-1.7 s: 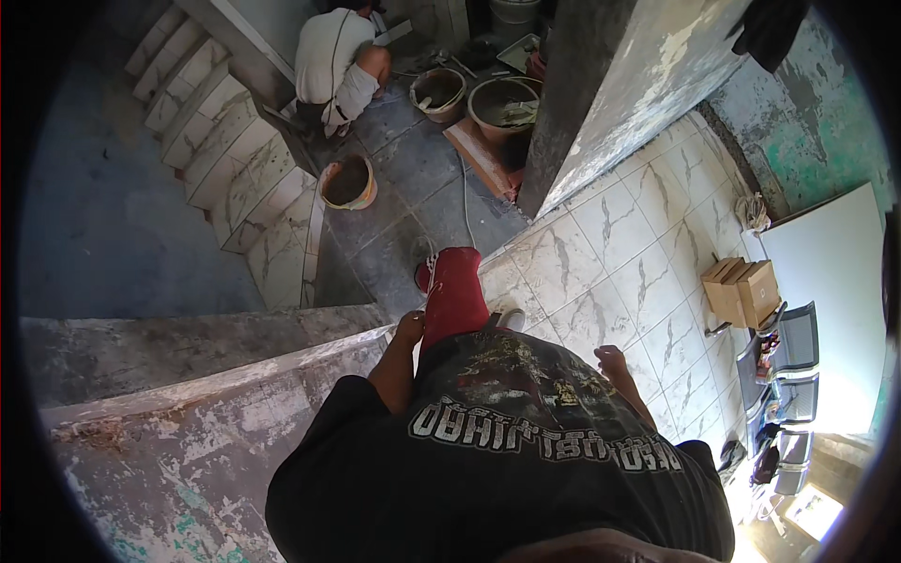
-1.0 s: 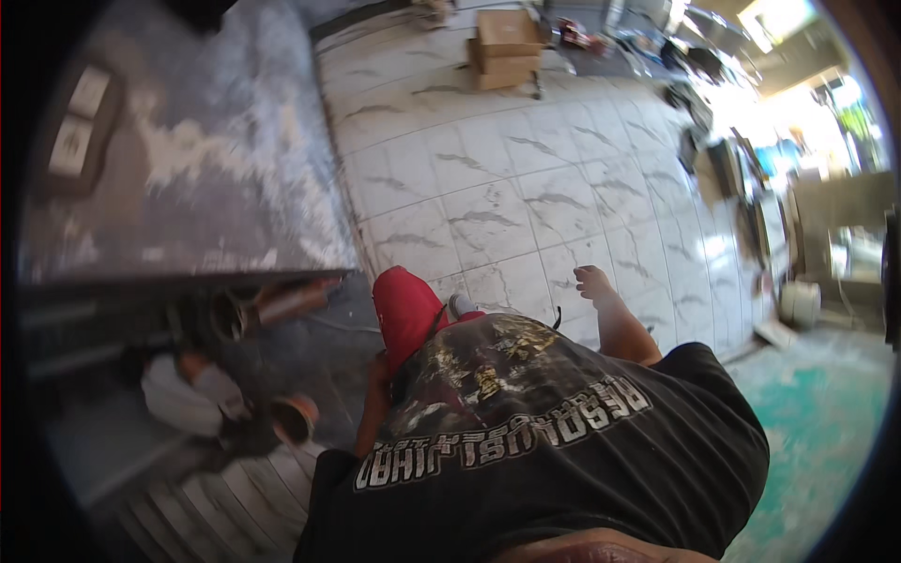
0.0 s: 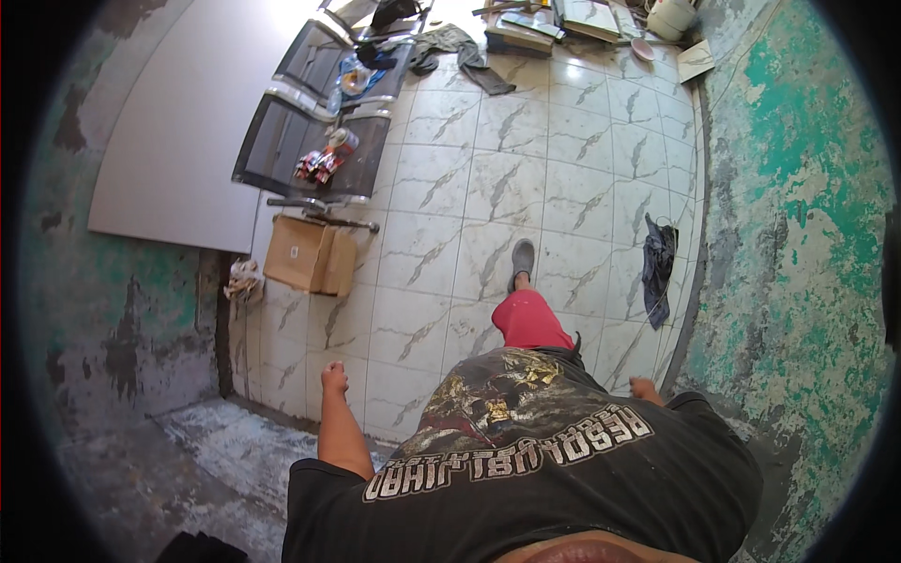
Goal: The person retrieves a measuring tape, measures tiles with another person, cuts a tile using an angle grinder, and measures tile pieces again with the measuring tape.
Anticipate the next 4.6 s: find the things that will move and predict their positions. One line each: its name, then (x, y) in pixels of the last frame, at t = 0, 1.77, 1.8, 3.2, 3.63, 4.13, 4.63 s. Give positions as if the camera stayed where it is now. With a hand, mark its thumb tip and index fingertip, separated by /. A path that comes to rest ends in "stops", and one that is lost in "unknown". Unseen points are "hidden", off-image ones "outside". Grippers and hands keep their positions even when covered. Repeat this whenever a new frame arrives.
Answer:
tape measure with yellow blade: hidden (389, 47) (389, 47) (389, 47) (390, 46) (401, 33) outside
left hand: (339, 360)/(339, 361) (431, 82)/(435, 92) (432, 79)/(437, 89) (394, 89)/(402, 103) (404, 63)/(389, 76) (415, 50)/(400, 64) outside
right hand: (623, 391)/(626, 387) (616, 5)/(619, 11) outside outside outside outside/(553, 2) outside

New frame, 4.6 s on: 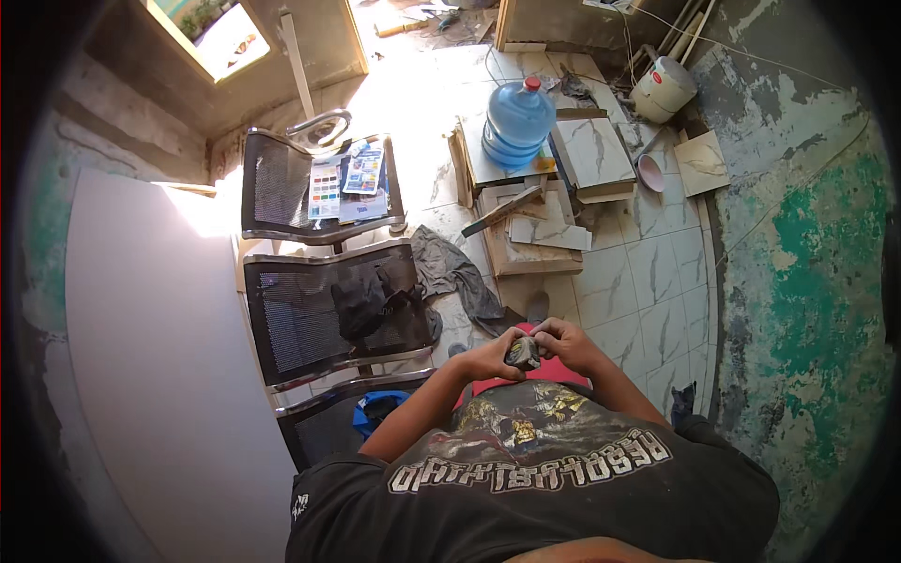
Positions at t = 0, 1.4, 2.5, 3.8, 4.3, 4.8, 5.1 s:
tape measure with yellow blade: (522, 352) (365, 61) outside outside outside outside outside
left hand: (521, 377)/(527, 338) (362, 87)/(377, 94) outside outside outside outside outside
right hand: (539, 331)/(535, 333) (387, 81)/(384, 84) outside outside outside outside outside

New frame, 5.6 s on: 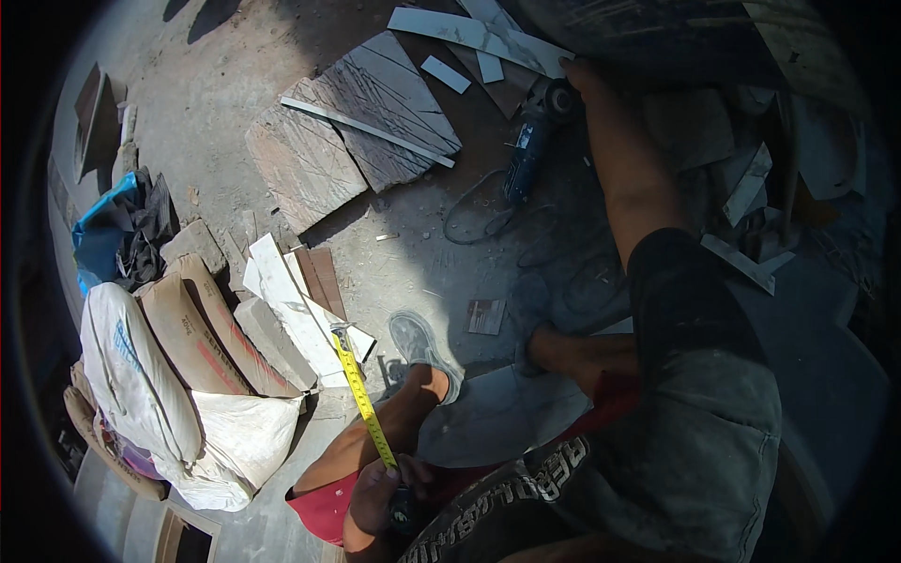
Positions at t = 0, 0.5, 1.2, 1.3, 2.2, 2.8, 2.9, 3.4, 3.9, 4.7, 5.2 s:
tape measure with yellow blade: (403, 507) (392, 476) (379, 389) (377, 393) (533, 435) (531, 429) (529, 429) (526, 429) (528, 435) (393, 515) (391, 510)
long white marble tile strip: (479, 38) (482, 29) (478, 90) (539, 135) (565, 70) (607, 90) (599, 89) (591, 103) (575, 105) (528, 73) (459, 82)
left hand: (390, 471)/(411, 486) (388, 437)/(400, 445) (368, 338)/(390, 345) (368, 334)/(396, 340) (583, 368)/(571, 379) (587, 363)/(573, 374) (586, 363)/(572, 377) (581, 367)/(569, 379) (592, 376)/(577, 384) (346, 506)/(372, 493) (341, 503)/(358, 498)
right hand: (556, 58)/(563, 62) (563, 51)/(573, 50) (666, 54)/(670, 37) (774, 173)/(761, 140) (764, 255)/(760, 224) (773, 269)/(771, 235) (773, 270)/(770, 236) (774, 277)/(772, 241) (772, 271)/(772, 239) (668, 102)/(661, 85) (614, 90)/(614, 64)

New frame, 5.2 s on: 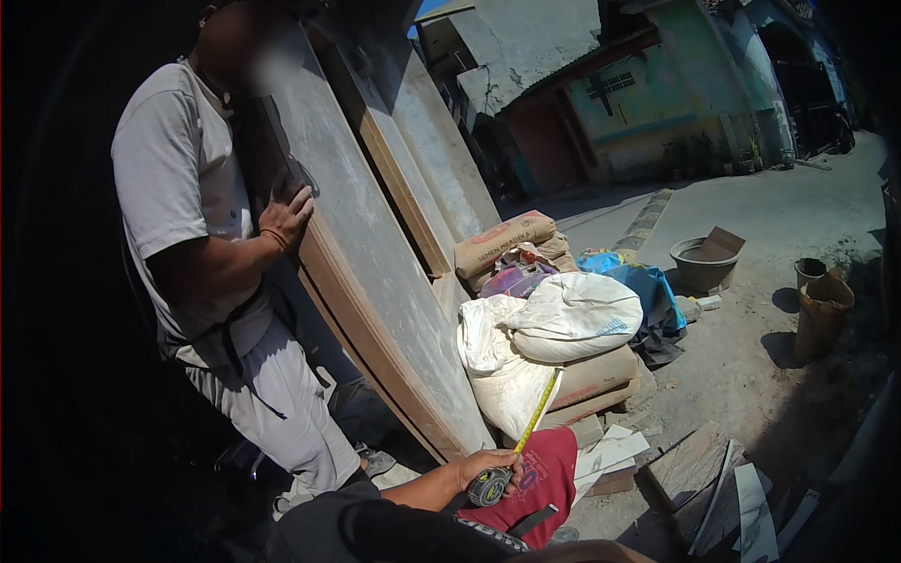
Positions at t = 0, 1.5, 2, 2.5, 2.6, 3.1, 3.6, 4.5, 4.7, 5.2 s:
tape measure with yellow blade: (489, 486) (306, 541) (389, 472) (429, 492) (422, 495) (433, 494) (467, 482) (666, 532) (670, 536) (670, 548)
long white marble tile strip: (755, 514) (748, 508) (779, 536) (781, 550) (774, 551) (774, 562) (761, 548) (742, 540) stops
left hand: (514, 456)/(515, 469) (235, 199)/(271, 175) (409, 417)/(417, 426) (449, 467)/(438, 479) (446, 469)/(435, 483) (458, 474)/(442, 486) (494, 463)/(477, 470) (708, 530)/(694, 537) (710, 536)/(696, 542) (708, 552)/(695, 557)

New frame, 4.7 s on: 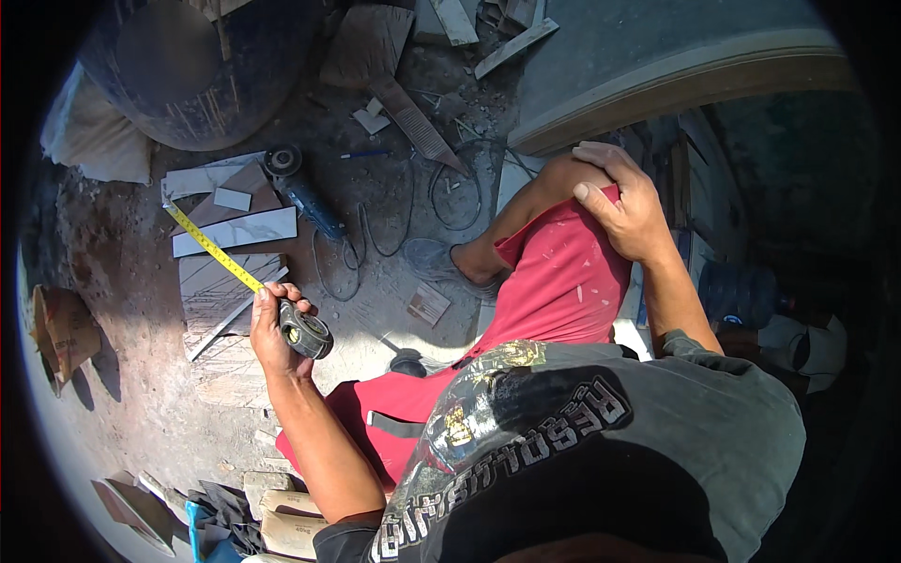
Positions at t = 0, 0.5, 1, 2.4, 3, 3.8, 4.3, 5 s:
tape measure with yellow blade: (304, 332) (308, 311) (313, 309) (354, 308) (404, 326) (363, 435) (419, 442) (434, 438)
blue angle grinder: (303, 193) (303, 193) (303, 193) (303, 193) (303, 193) (303, 193) (315, 175) (336, 143)
left hand: (260, 288)/(278, 295) (271, 265)/(287, 271) (280, 264)/(295, 271) (326, 255)/(342, 264) (387, 266)/(403, 281) (308, 421)/(328, 417) (366, 444)/(383, 439) (382, 440)/(398, 433)
right hand: (580, 186)/(586, 155) (608, 183)/(612, 161) (609, 188)/(614, 167) (622, 178)/(623, 160) (616, 172)/(614, 154) (320, 203)/(329, 190) (316, 196)/(329, 180) (329, 160)/(347, 136)

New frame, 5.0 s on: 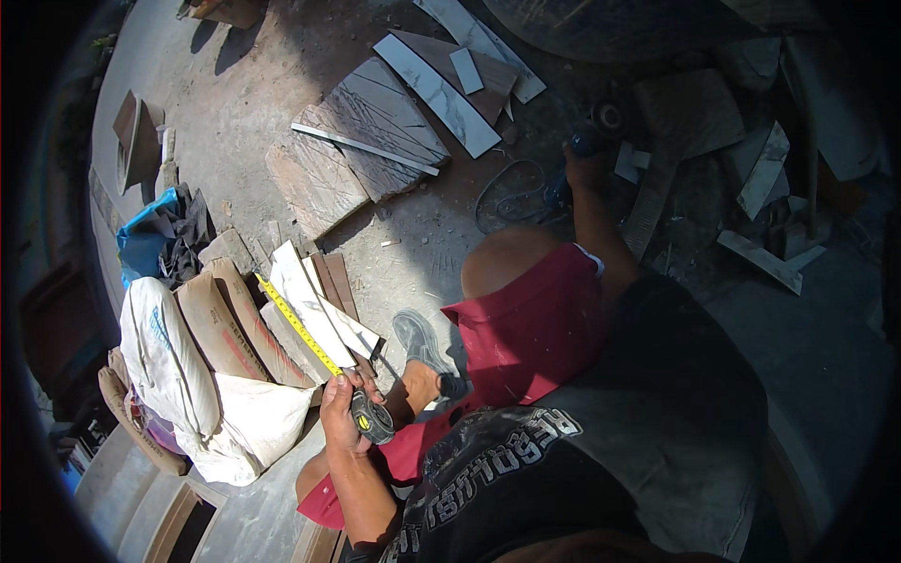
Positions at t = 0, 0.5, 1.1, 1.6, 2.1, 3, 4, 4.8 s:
tape measure with yellow blade: (370, 418) (368, 440) (362, 447) (373, 449) (378, 448) (381, 447) (382, 447) (276, 436)
triangular white tile with brown back: (467, 72) (467, 73) (471, 86) (409, 119) (406, 133) (384, 175) (366, 187) (366, 187)
thin white tile sliver: (366, 148) (366, 148) (366, 148) (366, 148) (366, 148) (366, 148) (345, 144) (373, 120)
left hand: (339, 374)/(354, 383) (333, 401)/(350, 409) (325, 408)/(342, 416) (337, 414)/(354, 419) (346, 414)/(360, 420) (347, 411)/(364, 416) (352, 412)/(368, 417) (258, 391)/(272, 397)
right hand: (567, 144)/(599, 145) (510, 70)/(517, 65) (492, 116)/(497, 111) (426, 166)/(424, 163) (429, 180)/(424, 164) (424, 152)/(435, 150) (402, 158)/(406, 142) (413, 129)/(422, 106)

